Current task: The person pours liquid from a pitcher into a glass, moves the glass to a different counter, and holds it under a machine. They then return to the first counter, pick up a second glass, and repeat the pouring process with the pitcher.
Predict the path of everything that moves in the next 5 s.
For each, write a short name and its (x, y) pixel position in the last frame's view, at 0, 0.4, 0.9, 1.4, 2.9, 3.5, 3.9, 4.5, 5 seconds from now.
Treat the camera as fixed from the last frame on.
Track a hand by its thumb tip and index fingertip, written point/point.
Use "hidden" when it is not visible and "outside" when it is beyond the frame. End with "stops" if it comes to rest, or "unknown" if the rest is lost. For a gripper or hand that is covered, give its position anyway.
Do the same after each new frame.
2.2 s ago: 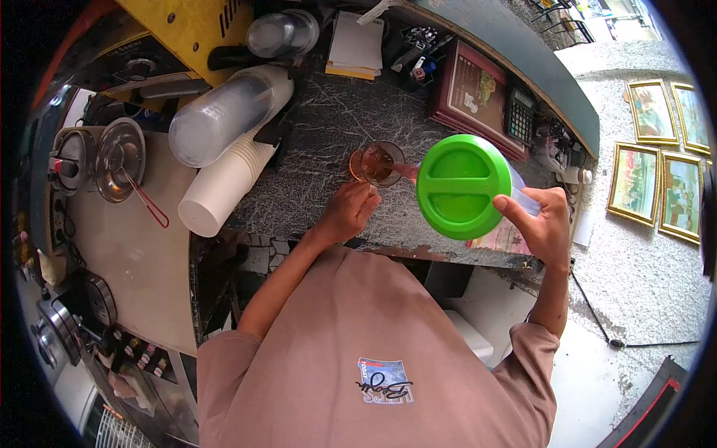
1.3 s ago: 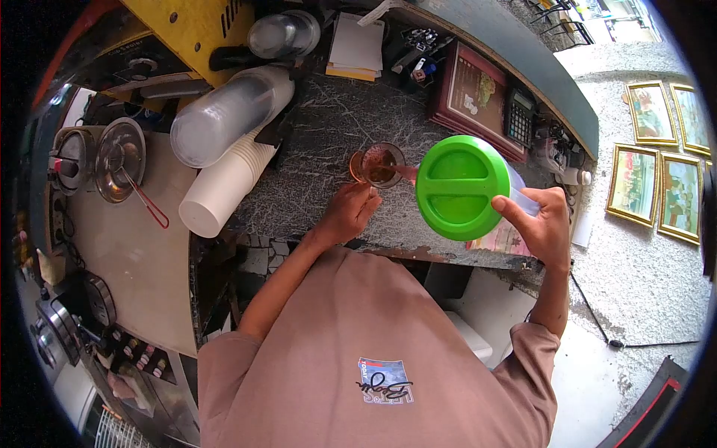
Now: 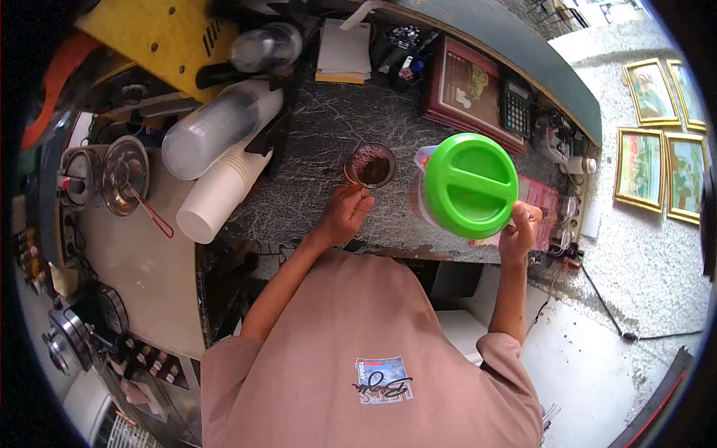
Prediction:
plastic pitcher with green lid: (465, 186) (519, 194) (532, 195) stops
clear glass mug: (370, 167) (371, 166) (369, 167) (370, 167) (309, 137) stops
clear glass mug: (563, 237) (563, 237) (563, 237) (563, 237) (563, 237) (563, 237) (563, 237) (555, 262) (447, 251)
left hand: (371, 200)/(368, 201) (372, 199)/(367, 205) (367, 196)/(365, 207) (371, 198)/(368, 199) (307, 168)/(301, 155) (310, 204)/(308, 196) (373, 218)/(372, 217) (389, 239)/(387, 235) (432, 268)/(435, 219)
right hand: (515, 205)/(502, 215) (563, 229)/(550, 229) (562, 227)/(556, 219) (483, 204)/(496, 202) (308, 159)/(326, 126) (419, 218)/(421, 216) (560, 250)/(560, 254) (558, 254)/(570, 256) (474, 247)/(461, 236)

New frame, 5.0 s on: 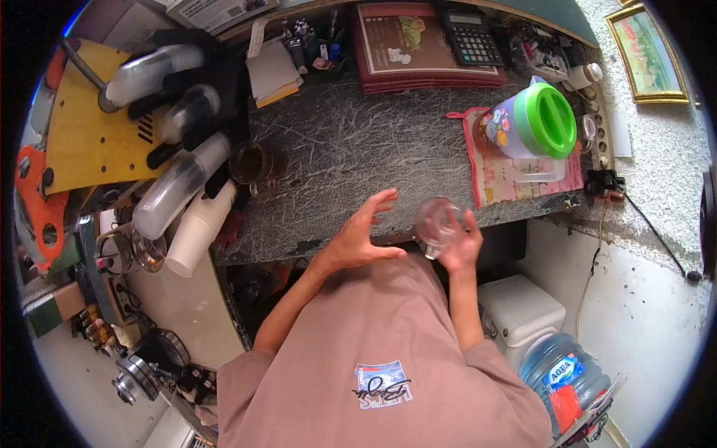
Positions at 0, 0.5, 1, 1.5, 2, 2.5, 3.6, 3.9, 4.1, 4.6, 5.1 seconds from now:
plastic pitcher with green lid: (527, 124) (527, 124) (527, 127) (506, 119) (414, 139) (383, 148) (375, 149) (372, 151) (375, 150) (374, 150) (367, 150)
clear glass mug: (438, 224) (335, 181) (327, 169) stops
left hand: (402, 252)/(394, 197) (353, 199)/(326, 157) (343, 184)/(311, 147) (342, 196)/(330, 192) (340, 193)/(342, 208) stops
right hand: (469, 211)/(450, 203) (385, 172)/(383, 171) (570, 154)/(558, 152) (563, 132)/(550, 154) (419, 149)/(444, 155) (365, 166)/(400, 158) (358, 175)/(397, 162) (358, 177)/(394, 161) (363, 176)/(400, 162) (368, 176)/(402, 159) (364, 175)/(399, 155)

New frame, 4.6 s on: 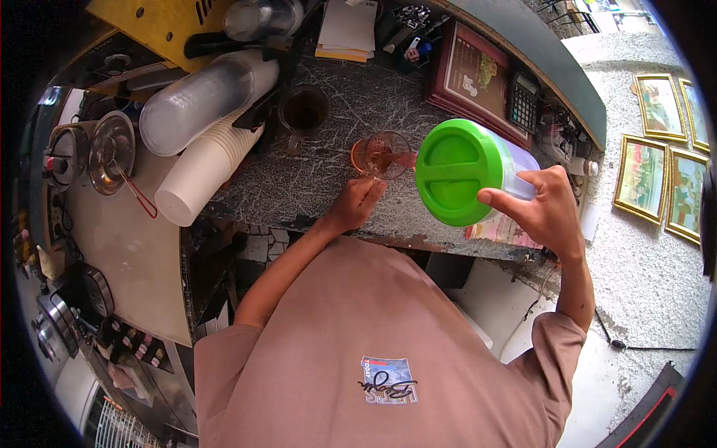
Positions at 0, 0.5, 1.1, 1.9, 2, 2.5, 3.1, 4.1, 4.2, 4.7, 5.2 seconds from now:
plastic pitcher with green lid: (472, 172) (470, 171) (468, 170) (465, 170) (463, 170) (453, 177) (526, 189) (534, 188) stops
clear glass mug: (382, 156) (382, 155) (382, 155) (381, 155) (381, 155) (379, 156) (382, 155) (382, 154) (382, 154) (383, 160) (310, 208)
left hand: (382, 185)/(371, 197) (383, 184)/(371, 198) (383, 185)/(370, 199) (381, 184)/(370, 198) (382, 184)/(370, 199) (383, 184)/(370, 199) (383, 182)/(366, 200) (384, 184)/(377, 191) (382, 184)/(377, 186) (372, 186)/(367, 187) (311, 242)/(302, 230)
right hand: (484, 200)/(500, 195) (482, 198)/(501, 192) (480, 197)/(500, 193) (478, 196)/(497, 192) (477, 197)/(496, 193) (482, 204)/(490, 205) (561, 229)/(547, 224) (501, 199)/(519, 201) (437, 183)/(463, 163) (367, 181)/(378, 146) (305, 225)/(306, 184)

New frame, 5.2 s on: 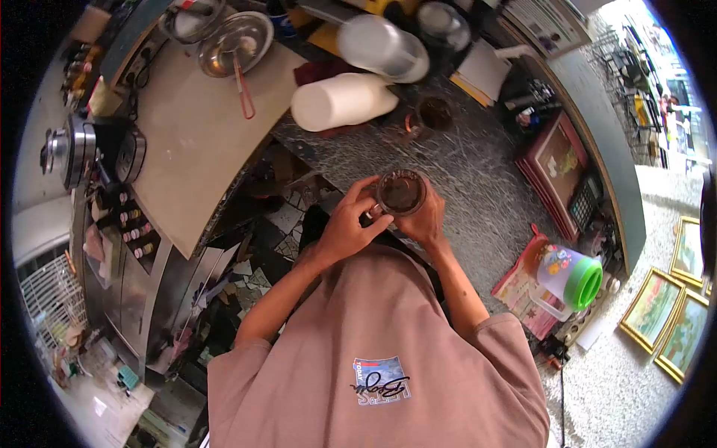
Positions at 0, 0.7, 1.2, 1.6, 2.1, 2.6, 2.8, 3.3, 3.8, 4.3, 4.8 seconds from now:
clear glass mug: (400, 192) (198, 187) (153, 205) (142, 211) (134, 204) (139, 200) stops
left hand: (388, 218)/(384, 205) (209, 210)/(205, 216) (165, 218)/(165, 229) (154, 221)/(149, 219) (144, 213)/(145, 220) (149, 214)/(140, 212) (153, 215)/(142, 215) (148, 215)/(145, 214) (149, 215)/(146, 214) (166, 222)/(156, 224) (242, 169)/(240, 165)
right hand: (385, 204)/(407, 171) (207, 200)/(205, 165) (168, 214)/(157, 190) (156, 219)/(144, 197) (148, 213)/(137, 191) (155, 207)/(139, 191) (157, 207)/(141, 189) (153, 209)/(141, 186) (150, 207)/(141, 185) (184, 190)/(175, 177) (355, 182)/(355, 179)

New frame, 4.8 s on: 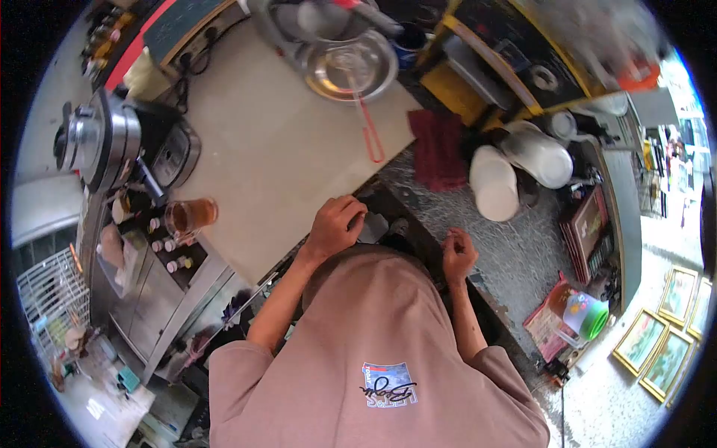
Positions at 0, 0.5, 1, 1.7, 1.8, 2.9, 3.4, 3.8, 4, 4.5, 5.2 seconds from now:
clear glass mug: hidden (540, 199) (532, 217) (378, 243) (325, 236) (193, 269) (194, 260) (198, 254) (197, 254) (202, 259) (204, 259)
left hand: (360, 213)/(360, 209) (497, 232)/(497, 202) (501, 235)/(501, 212) (369, 272)/(363, 261) (332, 264)/(326, 259) (222, 281)/(226, 280) (193, 270)/(220, 272) (186, 261)/(217, 247) (187, 258)/(218, 246) (190, 258)/(219, 265) (194, 272)/(210, 260)
right hand: (451, 234)/(451, 231) (511, 207)/(532, 180) (503, 214)/(523, 197) (371, 249)/(384, 213) (333, 243)/(340, 204) (231, 267)/(214, 238) (234, 257)/(214, 230) (237, 251)/(217, 226) (235, 251)/(215, 227) (244, 255)/(223, 230) (246, 247)/(232, 228)

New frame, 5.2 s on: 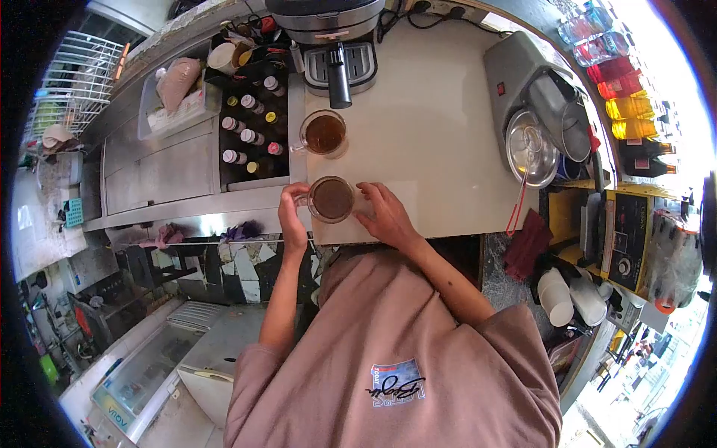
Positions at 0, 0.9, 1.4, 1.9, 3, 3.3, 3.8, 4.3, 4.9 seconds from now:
plastic pitcher with green lid: (516, 417) (516, 417) (516, 417) (516, 417) (516, 417) (516, 417) (516, 417) (516, 416) (531, 406)
clear glass mug: (332, 198) (368, 210) (368, 210) (368, 210) hidden hidden hidden hidden hidden
clear glass mug: hidden hidden hidden (485, 439) (487, 399) (524, 367) (537, 361) (539, 354) (537, 352)
left hand: (285, 193)/(306, 192) (442, 244)/(438, 243) (500, 320)/(499, 317) (506, 357)/(505, 352) (493, 394)/(509, 384) (515, 378)/(538, 362) (526, 367)/(548, 353) (529, 361)/(551, 347) (522, 364)/(525, 355)
right hand: (359, 212)/(362, 186) (476, 260)/(477, 259) (507, 353)/(503, 353) (483, 432)/(479, 433) (482, 410)/(487, 398) (513, 373)/(514, 363) (521, 398)/(517, 399) (506, 437)/(504, 430) (533, 429)/(524, 427)

